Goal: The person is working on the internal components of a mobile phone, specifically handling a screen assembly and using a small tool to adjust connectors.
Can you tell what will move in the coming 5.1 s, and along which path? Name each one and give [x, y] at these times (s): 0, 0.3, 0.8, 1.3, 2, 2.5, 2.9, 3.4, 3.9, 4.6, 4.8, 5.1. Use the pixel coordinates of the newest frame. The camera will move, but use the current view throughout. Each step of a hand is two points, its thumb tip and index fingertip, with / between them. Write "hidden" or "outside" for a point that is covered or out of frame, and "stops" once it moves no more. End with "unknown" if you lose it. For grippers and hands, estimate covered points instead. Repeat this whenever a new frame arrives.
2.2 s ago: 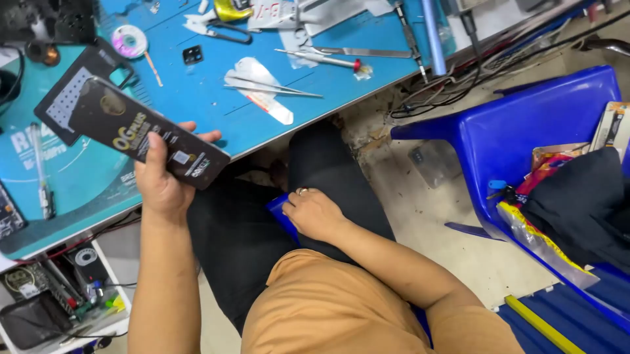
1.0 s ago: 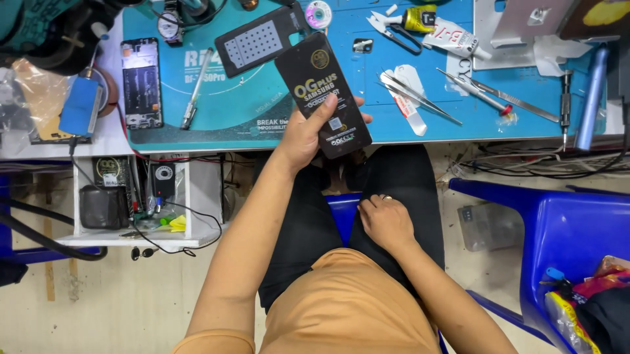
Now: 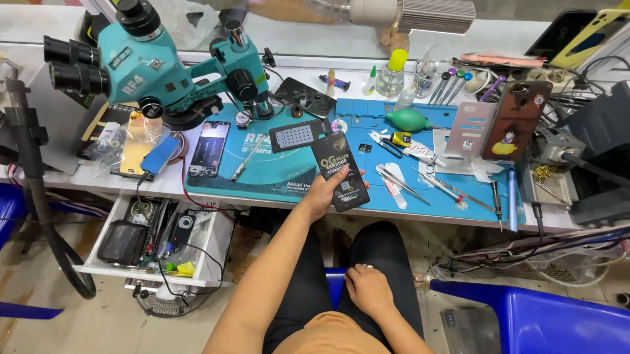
opened smartphone with black printed screen film: [341, 172] [339, 172] [339, 173] [340, 174] [325, 161] [297, 150] [310, 155] [316, 166] [310, 167] [272, 180] [277, 178] [302, 175]
left hand: [348, 167]/[360, 171] [348, 167]/[357, 169] [347, 167]/[358, 170] [348, 169]/[359, 161] [298, 156]/[335, 146] [273, 145]/[311, 132] [278, 147]/[327, 139] [320, 159]/[326, 156] [313, 165]/[302, 156] [254, 168]/[290, 156] [260, 167]/[292, 156] [300, 167]/[323, 154]
right hand: [347, 276]/[350, 278] [349, 276]/[352, 276] [350, 276]/[352, 278] [352, 275]/[355, 277] [350, 275]/[355, 278] [352, 272]/[355, 275] [352, 273]/[355, 274] [423, 312]/[404, 305] unknown

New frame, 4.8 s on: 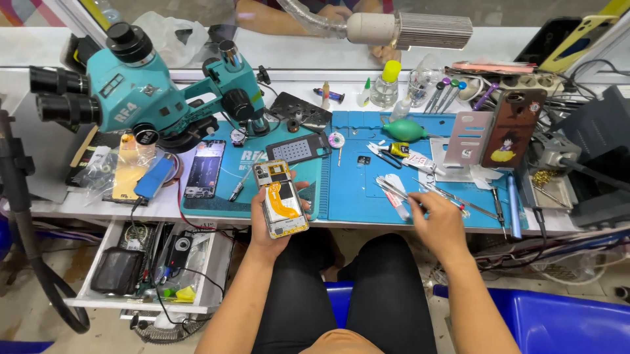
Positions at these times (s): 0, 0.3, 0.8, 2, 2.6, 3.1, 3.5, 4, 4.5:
opened smartphone with black printed screen film: [281, 198] [307, 193] [317, 181] [316, 178] [318, 176] [328, 176] [335, 179] stops
silver precision screwdriver with red cap: [448, 201] [448, 201] [448, 201] [429, 186] [461, 188] [459, 198] [461, 192] [391, 173] [374, 176]
small black square camera lens cover: [363, 159] [363, 159] [364, 159] [353, 205] stops
left hand: [263, 187]/[294, 173] [305, 186]/[326, 171] [322, 174]/[322, 159] [317, 171]/[320, 157] [317, 167]/[314, 150] [329, 172]/[320, 151] [336, 178]/[316, 143] [347, 180]/[356, 171] [340, 174]/[348, 179]
right hand: [410, 201]/[407, 200] [450, 195]/[448, 192] [375, 159]/[371, 155] [436, 192]/[434, 188] [476, 192]/[475, 183] [465, 196]/[472, 182] [468, 191]/[480, 180] [402, 168]/[409, 168] [381, 170]/[390, 171]

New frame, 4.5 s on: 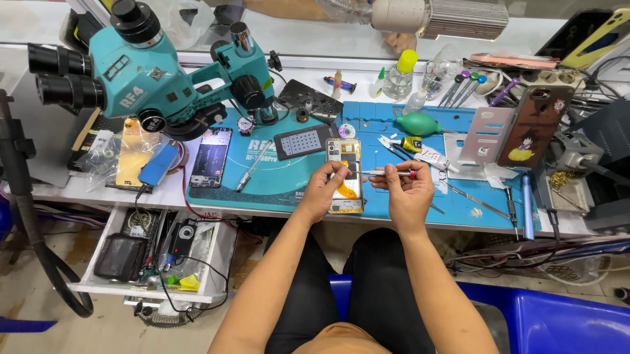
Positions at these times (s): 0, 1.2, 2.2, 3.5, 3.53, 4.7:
opened smartphone with black printed screen film: [345, 176] [344, 175] [338, 168] [317, 161] [316, 161] [311, 160]
silver precision screwdriver with red cap: [384, 173] [384, 171] [378, 192] [350, 174] [350, 174] [389, 159]
left hand: [347, 169]/[356, 175] [345, 167]/[357, 171] [337, 162]/[347, 148] [313, 156]/[314, 142] [314, 155]/[314, 141] [315, 157]/[306, 141]
right hand: [390, 166]/[399, 168] [389, 166]/[397, 167] [370, 187]/[375, 178] [352, 172]/[353, 150] [352, 171]/[354, 153] [393, 155]/[402, 141]

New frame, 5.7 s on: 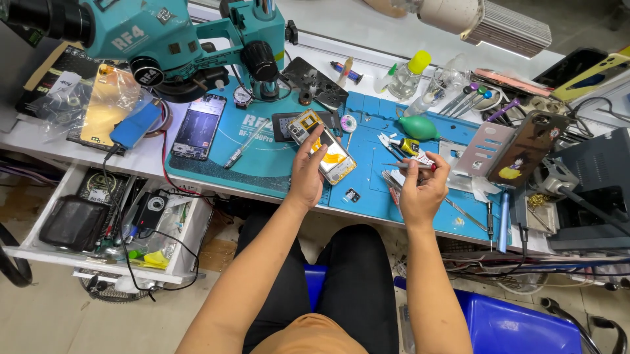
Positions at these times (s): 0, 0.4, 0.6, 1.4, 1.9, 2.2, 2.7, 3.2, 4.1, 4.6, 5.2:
silver precision screwdriver with red cap: [408, 165] [395, 166] [386, 168] [385, 170] stops
left hand: [326, 148]/[322, 127] [325, 147]/[322, 126] [325, 147]/[322, 125] [326, 148]/[322, 126] [336, 154]/[323, 125] [350, 170]/[325, 123] stops
right hand: [414, 162]/[425, 154] [399, 160]/[412, 154] [392, 162]/[404, 156] [387, 163]/[400, 156] [376, 167]/[390, 157] [382, 167]/[397, 158] [386, 166]/[402, 156] [383, 167]/[399, 157] stops

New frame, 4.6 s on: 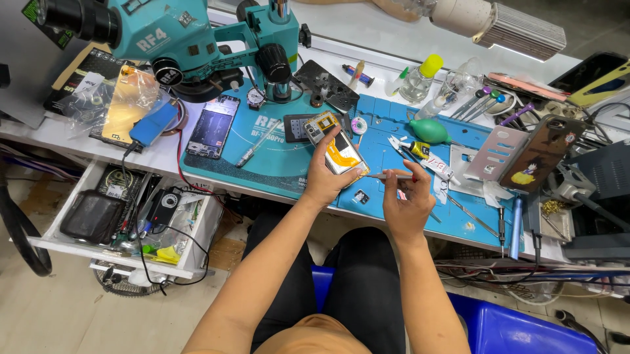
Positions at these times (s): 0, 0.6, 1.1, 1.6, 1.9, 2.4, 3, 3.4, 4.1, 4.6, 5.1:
silver precision screwdriver with red cap: [393, 176] [393, 176] [394, 177] [394, 176] [394, 176] [393, 177] [394, 177] [389, 178] [379, 175] [391, 177] [391, 179]
left hand: [361, 173]/[340, 127] [362, 173]/[341, 127] [362, 173]/[340, 125] [361, 173]/[340, 126] [362, 173]/[341, 126] [362, 173]/[341, 125] [361, 173]/[342, 125] [361, 171]/[346, 128] [350, 164]/[345, 130] [348, 162]/[334, 125] [342, 162]/[325, 126]
right hand: [392, 171]/[405, 162] [391, 171]/[406, 162] [393, 172]/[408, 163] [392, 171]/[406, 162] [392, 171]/[406, 163] [392, 171]/[405, 163] [391, 172]/[405, 162] [388, 173]/[398, 164] [373, 173]/[391, 158] [388, 169]/[398, 156] [384, 170]/[397, 158]

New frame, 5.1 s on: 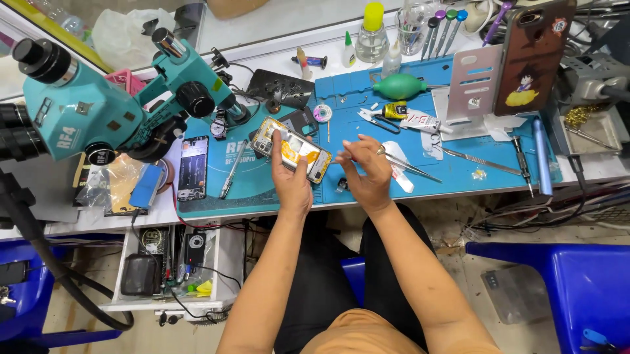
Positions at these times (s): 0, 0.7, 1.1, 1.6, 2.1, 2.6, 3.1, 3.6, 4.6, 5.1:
opened smartphone with black printed screen film: [291, 150] [291, 150] [290, 151] [293, 154] [304, 154] [309, 154] [322, 158] [314, 156] [306, 155] [304, 154]
silver precision screwdriver with red cap: [346, 160] [343, 155] [348, 151] [360, 147] [369, 148] [358, 151] [354, 145] [354, 151] [349, 166] [345, 161]
left hand: [308, 157]/[276, 131] [308, 159]/[274, 132] [307, 160]/[275, 133] [308, 158]/[282, 132] [317, 153]/[315, 138] [317, 150]/[324, 148] [336, 161]/[336, 158] [321, 154]/[329, 146] [298, 150]/[316, 133] [304, 148]/[304, 131]
right hand: [339, 153]/[342, 138] [341, 153]/[341, 137] [341, 157]/[350, 134] [360, 141]/[368, 138] [370, 142]/[384, 141] [358, 145]/[372, 143] [349, 139]/[366, 107] [347, 148]/[362, 122] [338, 165]/[344, 144] [336, 160]/[327, 143]

